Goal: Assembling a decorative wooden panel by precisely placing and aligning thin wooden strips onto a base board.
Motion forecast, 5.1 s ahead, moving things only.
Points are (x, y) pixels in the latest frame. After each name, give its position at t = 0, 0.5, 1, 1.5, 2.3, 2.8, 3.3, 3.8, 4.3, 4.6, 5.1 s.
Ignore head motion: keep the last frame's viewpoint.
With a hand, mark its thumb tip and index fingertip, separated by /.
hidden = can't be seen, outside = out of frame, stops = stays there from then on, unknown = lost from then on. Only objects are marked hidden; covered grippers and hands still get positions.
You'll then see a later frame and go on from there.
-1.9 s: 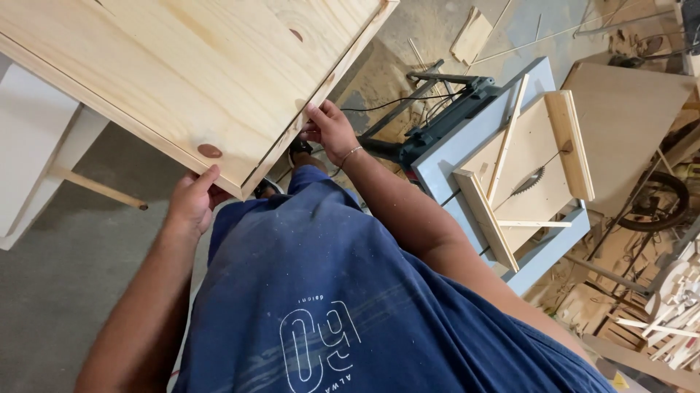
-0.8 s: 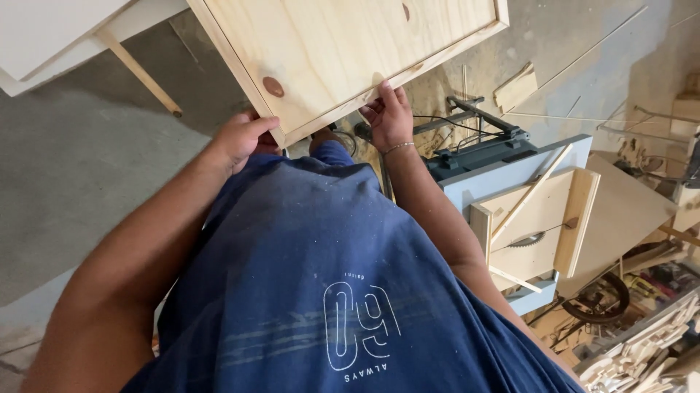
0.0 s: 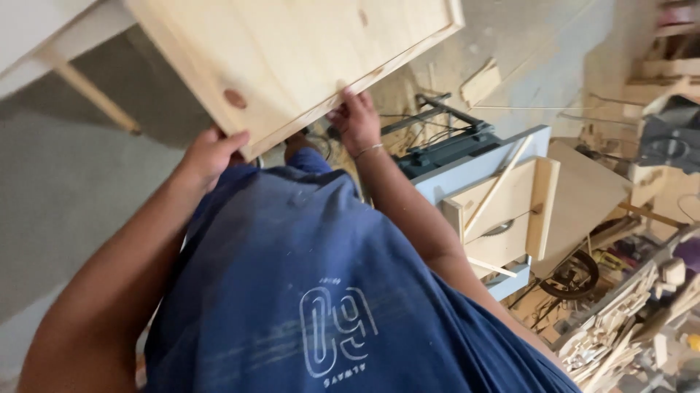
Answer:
short mitered pine trim strip: (352, 92) (353, 90) (356, 90) (354, 91) (350, 91) (361, 88) (371, 80) (363, 82) (357, 82) stops
left hand: (252, 131)/(243, 127) (252, 144)/(241, 140) (244, 126)/(243, 128) (245, 125)/(250, 122) (250, 152)/(245, 145) (259, 147)/(252, 152) (274, 137)/(263, 140) (258, 150)/(252, 143) (261, 145)/(255, 136) stops
right hand: (345, 93)/(347, 92) (340, 90)/(342, 93) (345, 87)/(347, 94) (349, 84)/(347, 91) (337, 90)/(337, 93) (370, 71)/(363, 78) (408, 45)/(397, 48) (412, 39)/(400, 37) (419, 32)/(403, 33) stops

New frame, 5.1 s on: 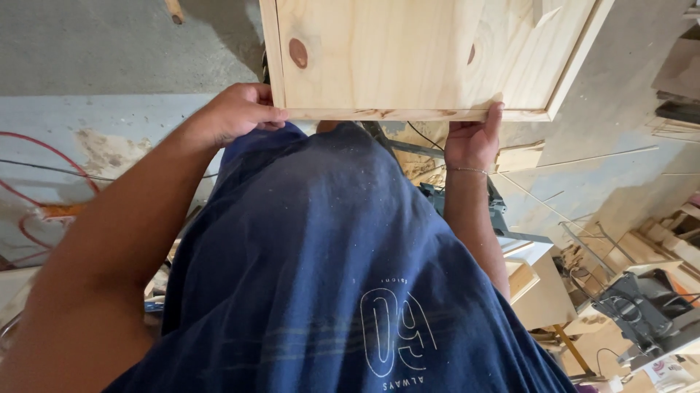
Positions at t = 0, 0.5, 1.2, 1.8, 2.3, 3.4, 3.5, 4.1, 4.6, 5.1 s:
left hand: (288, 116)/(286, 103) (284, 116)/(286, 107) (284, 117)/(285, 110) (273, 116)/(280, 111) (262, 119)/(263, 122) (292, 121)/(289, 110) (293, 120)/(294, 114) (292, 117)/(299, 112) (291, 112)/(297, 110) (293, 119)/(297, 115)
right hand: (504, 106)/(486, 94) (506, 107)/(488, 95) (505, 109)/(487, 95) (493, 107)/(483, 109) (486, 110)/(474, 104) (441, 112)/(440, 109) (444, 110)/(439, 112) (450, 107)/(444, 111) stops

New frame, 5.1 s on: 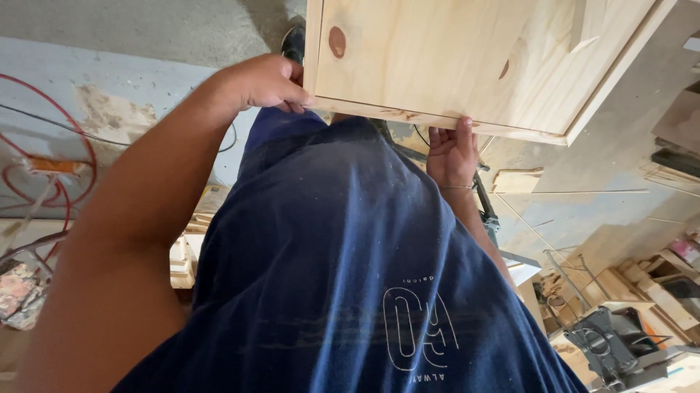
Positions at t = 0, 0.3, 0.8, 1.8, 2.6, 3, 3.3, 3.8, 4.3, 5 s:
left hand: (309, 102)/(313, 99) (309, 102)/(314, 96) (309, 101)/(313, 99) (330, 64)/(309, 16) (314, 52)/(315, 23) (313, 69)/(314, 48) (312, 69)/(313, 48) (312, 84)/(319, 66) (311, 83)/(319, 63) (301, 47)/(319, 74)

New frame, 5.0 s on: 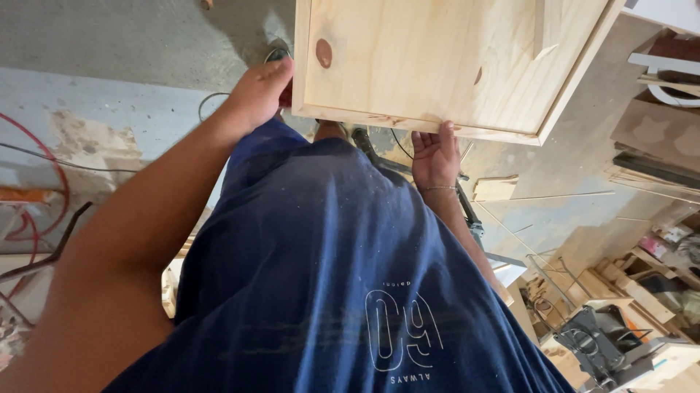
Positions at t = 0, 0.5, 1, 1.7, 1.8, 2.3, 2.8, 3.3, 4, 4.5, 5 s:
short mitered pine trim strip: (417, 124) (417, 124) (417, 124) (416, 124) (415, 124) (414, 127) (421, 128) (419, 129) (428, 129) (431, 130) (424, 129)
left hand: (291, 60)/(307, 86) (331, 35)/(322, 45) (333, 41)/(324, 39) (329, 41)/(322, 40) (328, 41)/(321, 40) (315, 47)/(308, 44) (301, 42)/(299, 43) (289, 39)/(287, 56) (302, 41)/(293, 55) (285, 38)/(278, 54) (287, 37)/(286, 49)
right hand: (450, 122)/(440, 126) (451, 122)/(440, 127) (449, 121)/(442, 123) (448, 122)/(443, 126) (447, 121)/(442, 125) (436, 124)/(435, 128) (432, 121)/(425, 122) (423, 121)/(418, 121) (430, 122)/(420, 120) (436, 124)/(425, 113) (428, 121)/(421, 113)

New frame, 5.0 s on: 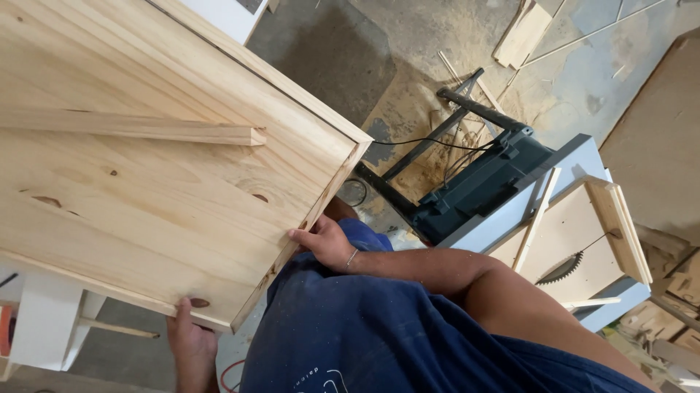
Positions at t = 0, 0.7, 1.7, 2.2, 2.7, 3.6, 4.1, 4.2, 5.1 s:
short mitered pine trim strip: (303, 229) (305, 227) (302, 226) (302, 226) (307, 223) (335, 232) (310, 244) (303, 243) (294, 242)
left hand: (185, 299)/(194, 302) (347, 143)/(337, 96) (344, 135)/(325, 108) (342, 134)/(325, 104) (347, 140)/(323, 112) (235, 238)/(209, 203) (171, 313)/(166, 311) (185, 308)/(185, 298) (185, 307)/(195, 296)
right hand: (290, 231)/(291, 220) (289, 231)/(294, 226) (287, 232)/(294, 227) (284, 231)/(291, 226) (283, 232)/(291, 227) (329, 226)/(330, 227) (310, 236)/(311, 236) (304, 237)/(305, 235) (296, 238)/(295, 225)

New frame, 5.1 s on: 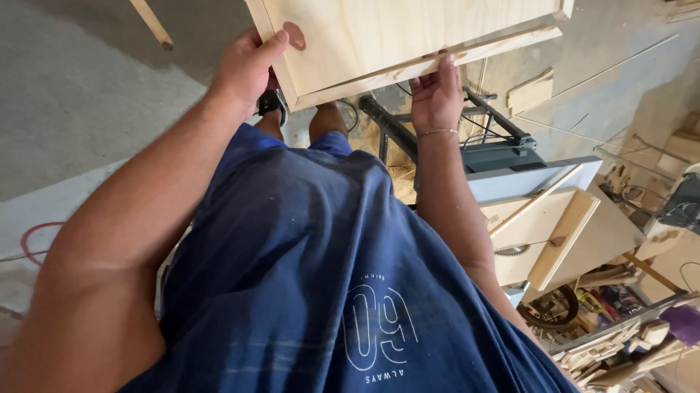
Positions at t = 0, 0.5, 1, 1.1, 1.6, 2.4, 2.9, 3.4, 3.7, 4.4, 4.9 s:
short mitered pine trim strip: (429, 66) (432, 59) (432, 60) (432, 60) (431, 59) (419, 67) (419, 64) (417, 64) (421, 64) (427, 58) (436, 84)
left hand: (284, 35)/(285, 38) (285, 36)/(286, 36) (287, 38)/(286, 37) (287, 38)/(287, 39) (287, 39)/(287, 38) (293, 38)/(289, 43) (285, 40)/(285, 43) (284, 41)/(282, 43) (286, 40)/(277, 44) (288, 36)/(285, 40) (300, 29)/(289, 38)
right hand: (452, 57)/(440, 51) (445, 50)/(438, 60) (447, 52)/(439, 56) (447, 52)/(439, 56) (446, 51)/(439, 55) (439, 52)/(438, 62) (441, 51)/(438, 62) (442, 52)/(438, 58) (438, 52)/(438, 63) (448, 48)/(441, 58) (449, 74)/(448, 86)

